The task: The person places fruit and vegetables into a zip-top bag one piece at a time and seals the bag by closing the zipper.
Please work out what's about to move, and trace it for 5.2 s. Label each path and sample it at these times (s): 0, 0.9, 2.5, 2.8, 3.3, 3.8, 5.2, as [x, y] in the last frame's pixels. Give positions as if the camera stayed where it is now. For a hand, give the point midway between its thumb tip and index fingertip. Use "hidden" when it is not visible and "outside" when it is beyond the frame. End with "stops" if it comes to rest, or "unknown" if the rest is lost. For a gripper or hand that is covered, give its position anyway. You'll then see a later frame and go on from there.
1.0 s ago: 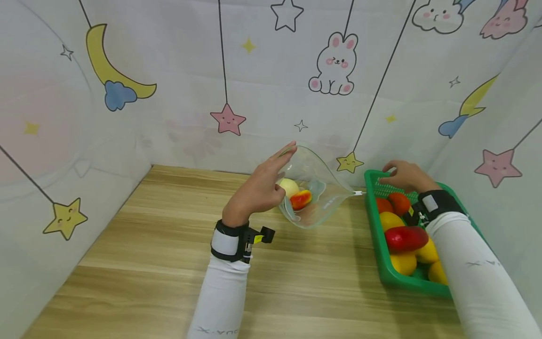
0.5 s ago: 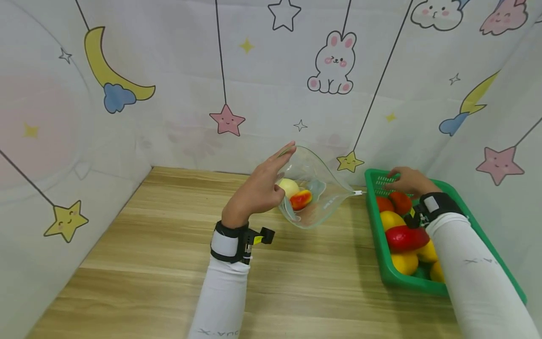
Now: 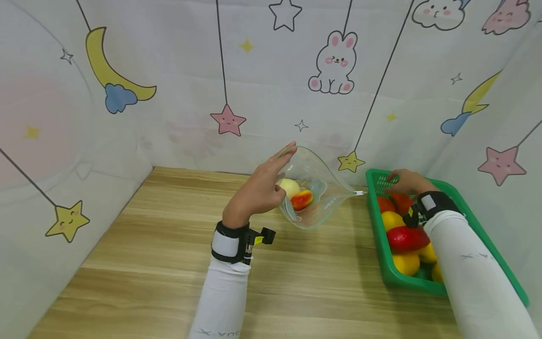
orange-red persimmon: [402, 202] [405, 206] [414, 205] [416, 204] [424, 200] [433, 187] [406, 127]
right hand: [379, 187] [390, 200] [396, 198] [396, 196] [403, 192] [409, 179] [384, 124]

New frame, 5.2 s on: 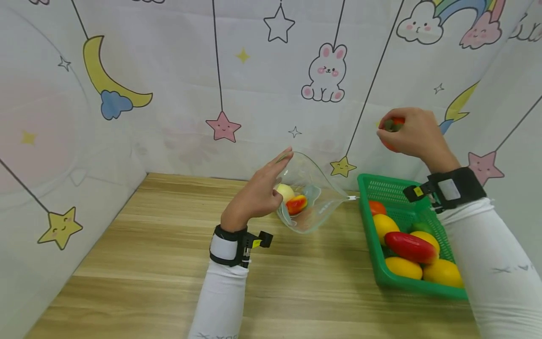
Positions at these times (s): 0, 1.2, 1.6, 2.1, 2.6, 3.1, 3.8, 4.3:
orange-red persimmon: [393, 133] [339, 150] [320, 166] [305, 181] [302, 190] [300, 201] [287, 204] [287, 204]
right hand: [373, 130] [319, 154] [301, 172] [289, 187] [288, 197] [288, 206] [292, 202] [292, 200]

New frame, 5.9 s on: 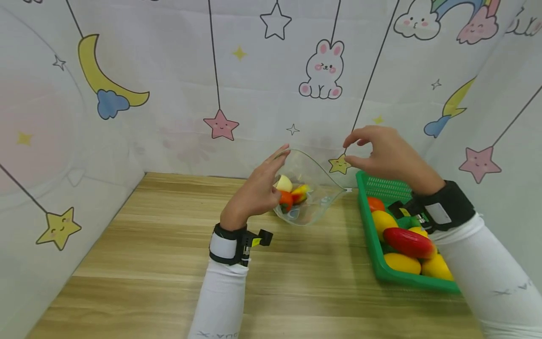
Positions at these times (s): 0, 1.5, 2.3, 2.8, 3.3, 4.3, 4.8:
right hand: [339, 154] [369, 178] [364, 190] [361, 195] [360, 199] [361, 201] [363, 196]

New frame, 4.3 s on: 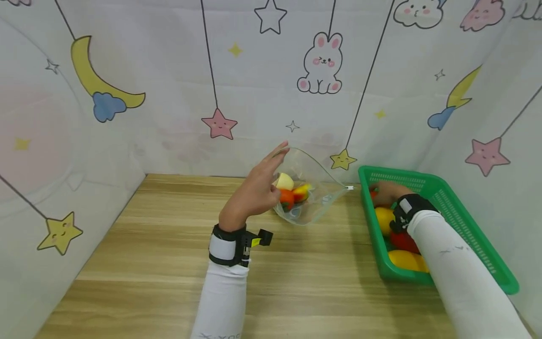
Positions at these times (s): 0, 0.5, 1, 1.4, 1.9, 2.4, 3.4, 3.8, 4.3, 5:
orange-red persimmon: [379, 197] [382, 195] [389, 190] [395, 188] [400, 180] [402, 165] [375, 139] [360, 135] [338, 148] [306, 177]
right hand: [364, 198] [366, 193] [369, 185] [375, 184] [378, 177] [381, 162] [354, 140] [340, 141] [317, 155] [290, 185]

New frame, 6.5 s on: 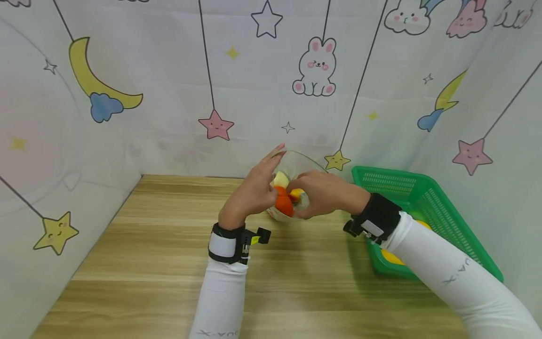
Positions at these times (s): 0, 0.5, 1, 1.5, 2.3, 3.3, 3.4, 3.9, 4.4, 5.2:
right hand: [286, 204] [288, 201] [292, 187] [327, 151] [367, 141] [367, 179] [366, 182] [360, 197] [359, 206] [361, 209]

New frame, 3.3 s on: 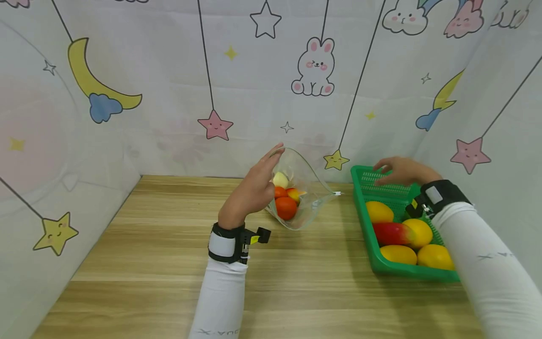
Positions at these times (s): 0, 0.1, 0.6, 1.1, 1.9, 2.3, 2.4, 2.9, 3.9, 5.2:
yellow mango: [379, 213] [379, 213] [379, 213] [380, 213] [379, 212] [380, 209] [380, 208] [385, 198] [390, 183] [366, 148]
right hand: [366, 178] [365, 181] [359, 197] [358, 205] [360, 209] [359, 205] [360, 204] [364, 193] [367, 180] [347, 146]

